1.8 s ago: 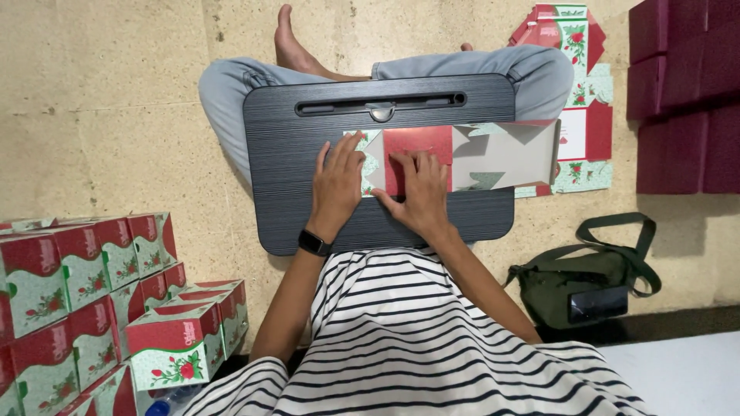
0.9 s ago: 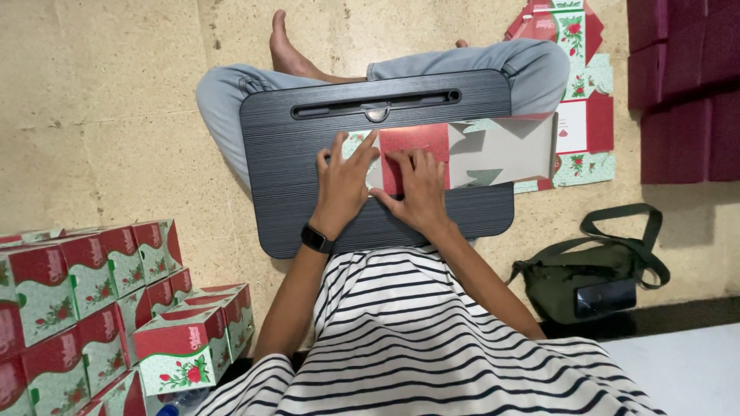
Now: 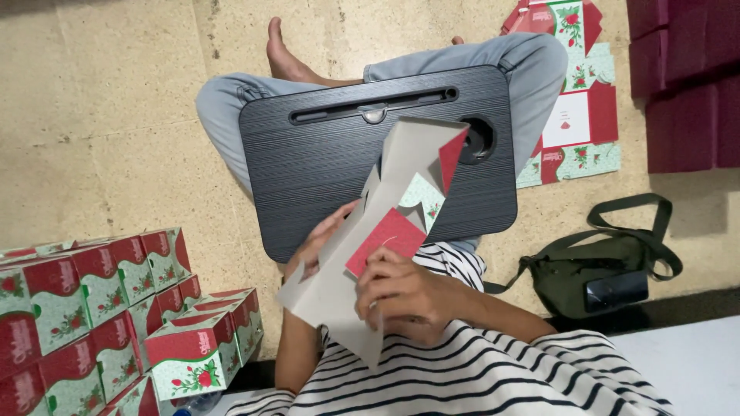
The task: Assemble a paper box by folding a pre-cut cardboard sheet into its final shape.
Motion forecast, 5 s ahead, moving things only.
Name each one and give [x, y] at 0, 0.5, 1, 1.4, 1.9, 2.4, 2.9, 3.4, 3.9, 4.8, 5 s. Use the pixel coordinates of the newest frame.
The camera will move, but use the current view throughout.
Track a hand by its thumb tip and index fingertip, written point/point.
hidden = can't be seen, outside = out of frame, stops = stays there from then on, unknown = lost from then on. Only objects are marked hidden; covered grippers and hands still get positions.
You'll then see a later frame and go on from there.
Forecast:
red and green floral cardboard box: [384, 231] [316, 175] [314, 170] [321, 172] [320, 171] [329, 187] [336, 191] [335, 194] [342, 196] [353, 199] [354, 196]
left hand: [327, 253]/[359, 201] [305, 213]/[286, 189] [317, 197]/[290, 186] [310, 196]/[301, 210] [309, 187]/[289, 172] [334, 198]/[332, 194] [350, 199]/[347, 207] [362, 200]/[360, 208] [325, 197]/[304, 178] [360, 209]/[340, 183] [366, 210]/[345, 185]
right hand: [377, 328]/[374, 333] [454, 214]/[455, 204] [426, 230]/[416, 205] [430, 192]/[429, 197] [432, 189]/[431, 195] [428, 195]/[433, 196] [419, 191]/[429, 181] [413, 194]/[416, 183] [412, 195]/[411, 191] [407, 201]/[403, 197] [404, 204]/[401, 201]

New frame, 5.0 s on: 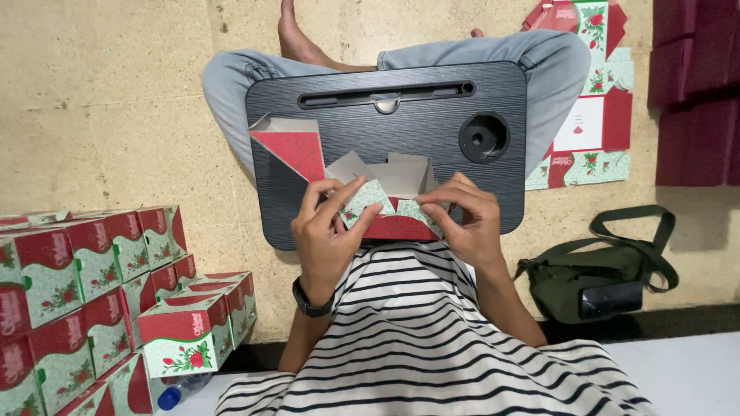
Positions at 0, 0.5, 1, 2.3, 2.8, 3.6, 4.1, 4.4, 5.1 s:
red and green floral cardboard box: [367, 191] [400, 192] [383, 187] [415, 183] [413, 186] [424, 190] [424, 188] [423, 190] [415, 193]
left hand: [378, 205]/[359, 179] [422, 263]/[409, 186] [361, 236]/[354, 175] [343, 198]/[309, 143] [388, 236]/[382, 191] [375, 214]/[378, 213] [366, 208]/[371, 206] [373, 214]/[377, 212] [381, 211]/[386, 211]
right hand: [417, 203]/[414, 199] [420, 204]/[421, 198] [506, 215]/[508, 199] [419, 225]/[421, 194] [417, 223]/[425, 200] [447, 194]/[452, 194] [475, 188]/[474, 192] [445, 193]/[460, 193] [420, 203]/[423, 196]

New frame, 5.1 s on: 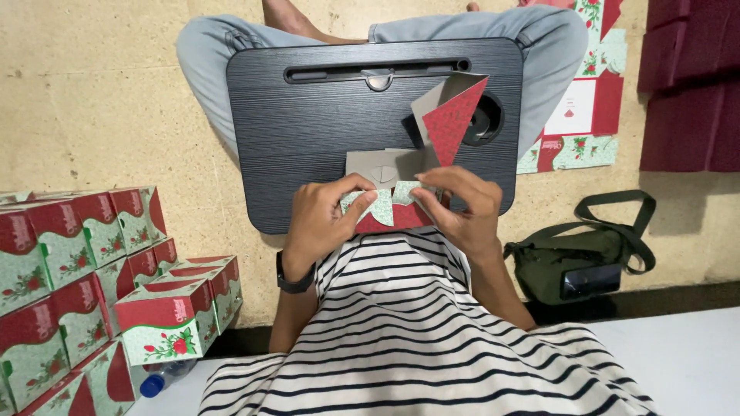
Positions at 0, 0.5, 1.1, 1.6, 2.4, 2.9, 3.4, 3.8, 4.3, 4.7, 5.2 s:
red and green floral cardboard box: [407, 177] [412, 175] [414, 176] [411, 177] [407, 172] [411, 173] [403, 177] [402, 178] [402, 179] [406, 168] [400, 153]
left hand: [372, 196]/[377, 195] [379, 187]/[382, 188] [384, 187]/[389, 188] [388, 209]/[367, 182] [374, 181]/[378, 171] [398, 234]/[374, 155] [380, 222]/[371, 159] [374, 231]/[352, 149] [369, 221]/[355, 162] [355, 223]/[325, 142] [355, 220]/[333, 144]
right hand: [412, 188]/[416, 180] [420, 184]/[428, 179] [413, 190]/[419, 184] [414, 188]/[416, 181] [414, 190]/[415, 186] [419, 184]/[419, 174] [404, 221]/[407, 162] [413, 230]/[423, 161] [419, 219]/[423, 162] [424, 209]/[433, 154] [437, 177]/[463, 129]

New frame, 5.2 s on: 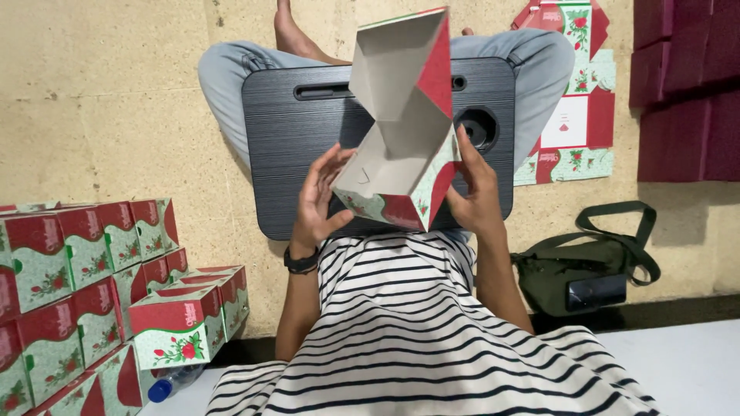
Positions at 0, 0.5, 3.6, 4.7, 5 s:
red and green floral cardboard box: [399, 156] [394, 131] [383, 154] [383, 151] [387, 186]
left hand: [357, 217]/[337, 148] [368, 194]/[363, 183] unknown
right hand: [434, 178]/[456, 132] [424, 146]/[433, 103] [472, 144]/[462, 151] [405, 170]/[407, 111] [428, 172]/[415, 158]

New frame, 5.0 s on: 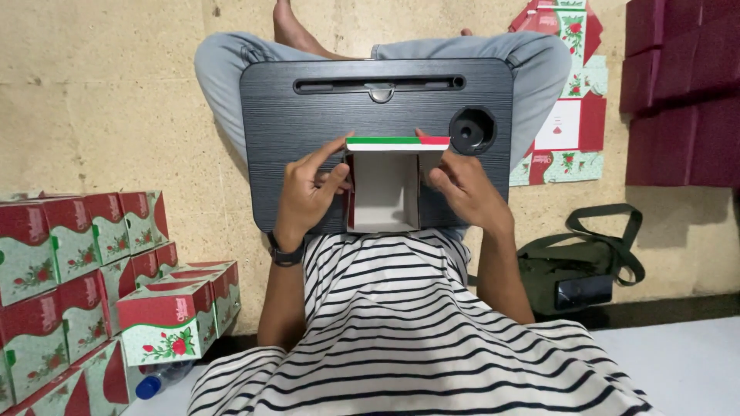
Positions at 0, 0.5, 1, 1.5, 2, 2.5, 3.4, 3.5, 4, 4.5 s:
red and green floral cardboard box: [387, 181] [394, 192] [397, 204] [398, 229] [399, 230] stops
left hand: [344, 164]/[348, 137] [360, 214]/[360, 172] [362, 178]/[358, 151] [355, 204]/[357, 176] [357, 204]/[359, 176] [357, 206]/[359, 178] stops
right hand: [431, 167]/[417, 154] [416, 210]/[413, 159] [425, 187]/[424, 153] [428, 206]/[419, 187] [432, 205]/[419, 180] [434, 205]/[416, 182] [434, 210]/[415, 178] [434, 210]/[417, 179] stops

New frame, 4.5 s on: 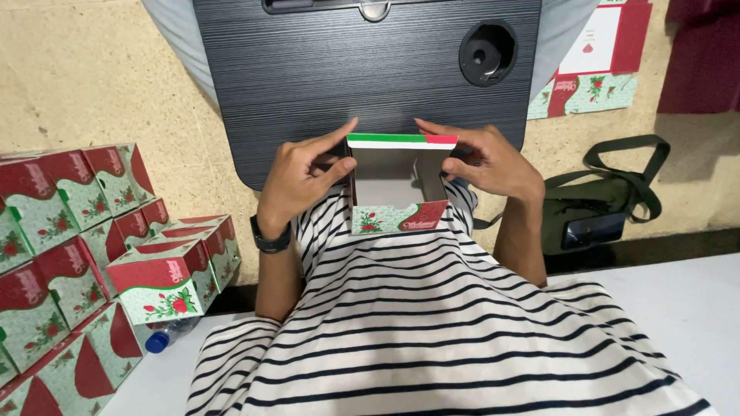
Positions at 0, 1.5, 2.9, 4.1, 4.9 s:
left hand: [352, 162]/[351, 125] [352, 173]/[360, 130] [362, 220]/[358, 119] stops

